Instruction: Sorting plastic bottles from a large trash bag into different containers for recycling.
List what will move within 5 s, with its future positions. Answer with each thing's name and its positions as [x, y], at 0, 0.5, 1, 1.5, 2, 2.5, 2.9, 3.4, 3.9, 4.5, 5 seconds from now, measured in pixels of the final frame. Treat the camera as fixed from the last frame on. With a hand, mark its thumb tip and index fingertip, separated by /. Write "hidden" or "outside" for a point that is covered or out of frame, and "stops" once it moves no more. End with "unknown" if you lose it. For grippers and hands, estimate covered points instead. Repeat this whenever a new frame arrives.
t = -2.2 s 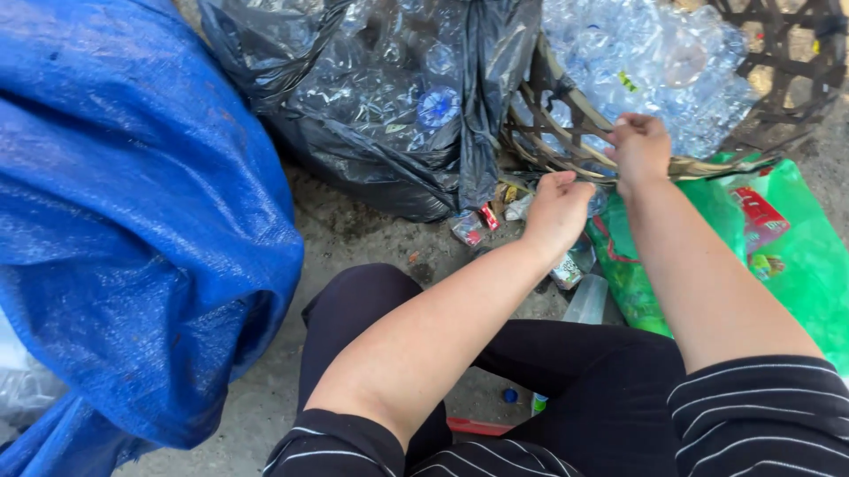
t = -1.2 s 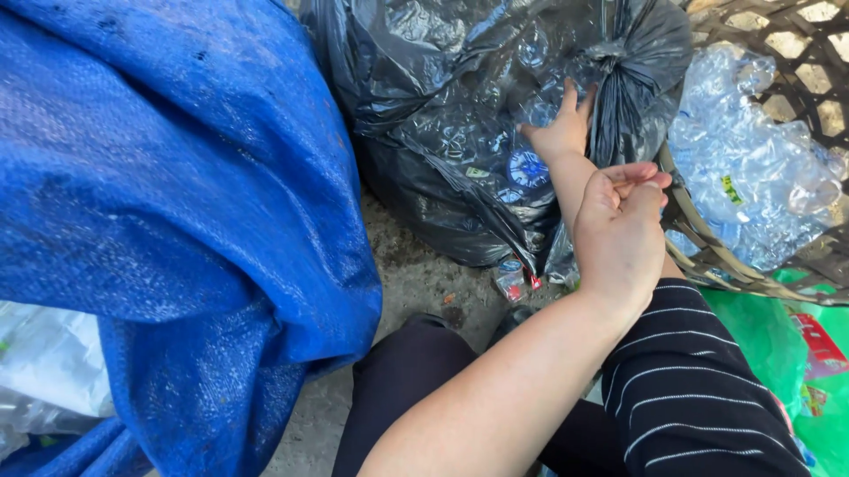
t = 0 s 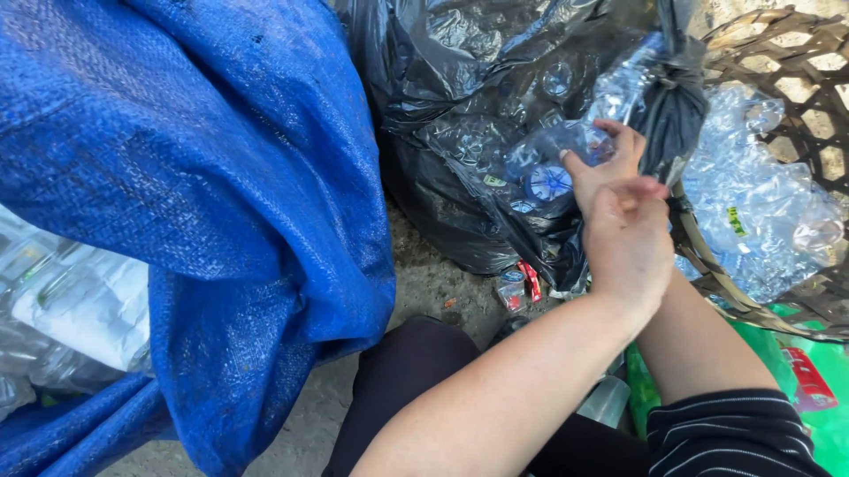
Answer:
small clear plastic bottle with bluish neck: [618, 95] [575, 172] [694, 329] [661, 416] [652, 394] [649, 403] [685, 455] [642, 411] [601, 377] [614, 382] [650, 447]
left hand: [652, 203]/[644, 184] [603, 185]/[556, 185] [714, 273]/[667, 257] [718, 412]/[715, 396] [682, 339]/[644, 337] [673, 376]/[652, 366] outside/[720, 472] [690, 421]/[672, 419] [628, 346]/[610, 341] [654, 381]/[637, 370] [692, 432]/[688, 428]
right hand: [568, 156]/[594, 125] [610, 184]/[645, 167] [755, 382]/[747, 369] [693, 441]/[642, 428] [694, 455]/[704, 429] [697, 438]/[670, 417] [704, 442]/[667, 438] [649, 397]/[648, 405] [574, 413]/[622, 384] [566, 398]/[576, 399] [607, 467]/[607, 463]

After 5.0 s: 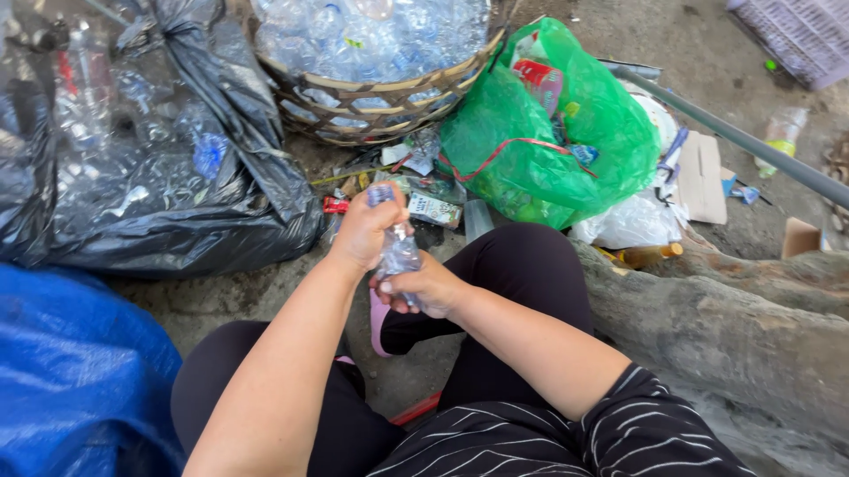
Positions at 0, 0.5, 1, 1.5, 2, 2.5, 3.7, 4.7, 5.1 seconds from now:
small clear plastic bottle with bluish neck: [395, 246] [407, 243] [394, 238] [406, 254] [408, 279] [413, 208] hidden hidden hidden
left hand: [407, 210]/[401, 210] [420, 198]/[406, 194] [410, 197]/[391, 212] [421, 201]/[409, 211] [428, 240]/[422, 242] [382, 164]/[371, 173] [452, 253]/[444, 235] [464, 218]/[455, 215] [466, 214]/[455, 211]
right hand: [385, 287]/[389, 284] [399, 287]/[390, 282] [393, 279]/[398, 271] [392, 295]/[397, 286] [406, 313]/[391, 305] [440, 217]/[433, 190] [250, 52]/[234, 37] [253, 107]/[220, 71] [252, 128]/[231, 46]

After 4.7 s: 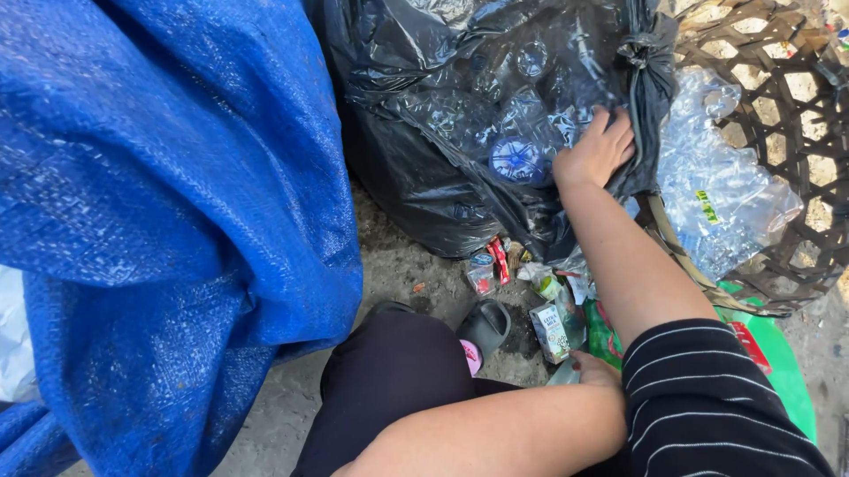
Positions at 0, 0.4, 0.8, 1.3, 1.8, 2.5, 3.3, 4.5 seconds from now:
large clear plastic bottle: [581, 82] [581, 83] [629, 114] [691, 330] [657, 353] [642, 376] [643, 358] [627, 380]
left hand: [618, 407]/[601, 385] [622, 405]/[603, 382] [627, 400]/[618, 392] [677, 457]/[769, 432] [628, 246]/[605, 248] [536, 244]/[547, 259] [604, 251]/[604, 266] [636, 278]/[635, 297]
right hand: [572, 150]/[596, 111] [552, 160]/[620, 104] [683, 170]/[633, 140] [764, 405]/[726, 354] [685, 431]/[733, 419] outside/[806, 461] [729, 446]/[703, 416] [584, 448]/[597, 415]

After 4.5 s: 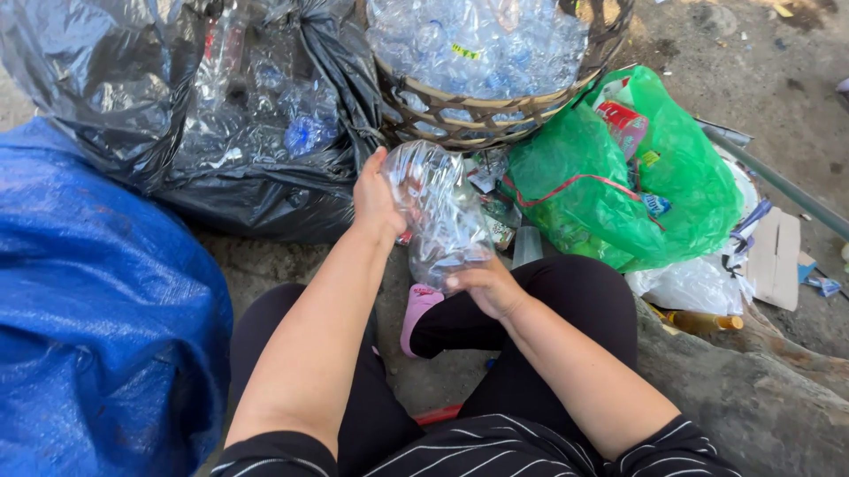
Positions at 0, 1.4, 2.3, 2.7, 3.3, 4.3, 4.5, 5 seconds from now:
large clear plastic bottle: [438, 216] [419, 235] [437, 232] [439, 234] [436, 217] [557, 5] [519, 31] [519, 31]
left hand: [381, 148]/[399, 159] [417, 174]/[356, 170] [418, 187]/[421, 182] [419, 188]/[429, 178] [401, 179]/[425, 149] [433, 148]/[432, 138] [378, 141]/[372, 126] [271, 161]/[265, 150]
right hand: [446, 284]/[448, 255] [439, 300]/[449, 271] [439, 301]/[459, 236] [450, 296]/[451, 247] [449, 278]/[459, 223] [573, 14]/[579, 6] [420, 77]/[416, 54] [296, 143]/[302, 99]

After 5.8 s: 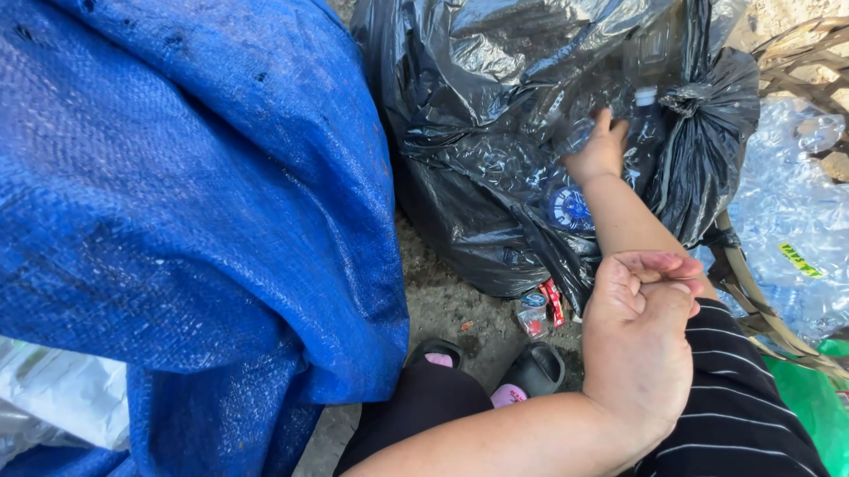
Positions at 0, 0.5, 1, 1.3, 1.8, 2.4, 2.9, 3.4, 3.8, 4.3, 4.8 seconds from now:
small crumpled clear plastic bottle: [584, 122] [653, 91] [749, 357] outside outside [706, 452] [697, 446] outside outside outside outside
left hand: [679, 293]/[670, 265] [693, 287]/[677, 264] [749, 259]/[682, 250] outside/[836, 398] outside [733, 376]/[664, 357] [772, 447]/[706, 407] outside outside outside outside
right hand: [571, 159]/[600, 113] [643, 133]/[690, 98] [751, 469]/[818, 389] outside outside outside/[784, 476] [630, 449]/[662, 435] outside outside outside outside

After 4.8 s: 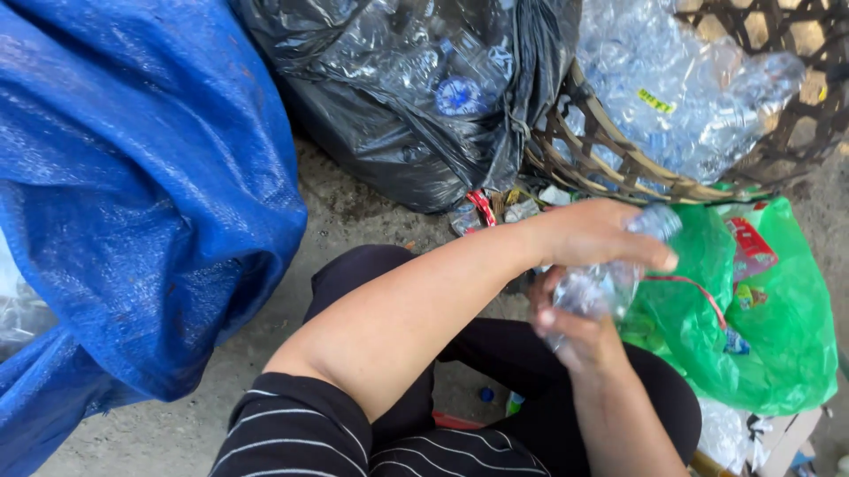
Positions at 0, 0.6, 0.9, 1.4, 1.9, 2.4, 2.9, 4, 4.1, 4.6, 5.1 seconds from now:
small crumpled clear plastic bottle: [604, 276] [754, 79] [719, 62] [719, 62] [719, 62] [719, 62] [719, 62] hidden hidden hidden hidden
small ribbed clear plastic bottle: hidden hidden hidden [507, 32] [507, 32] [502, 40] [511, 29] [558, 220] [567, 240] [557, 254] [572, 257]
left hand: [661, 262]/[633, 265] [606, 261]/[589, 252] [584, 286]/[572, 271] [576, 287]/[565, 278] [573, 290]/[566, 277] [575, 290]/[570, 276] [585, 279]/[580, 264] [532, 151]/[505, 173] [535, 163]/[507, 183] [567, 213]/[517, 214] [612, 236]/[582, 223]
right hand: [544, 317]/[550, 288] [754, 62]/[778, 58] [491, 45]/[485, 24] [483, 81]/[522, 70] [497, 66]/[520, 72] [482, 67]/[497, 47] [523, 54]/[521, 40] [572, 316]/[666, 280] [563, 310]/[669, 277] [541, 285]/[619, 259] [543, 305]/[569, 284]

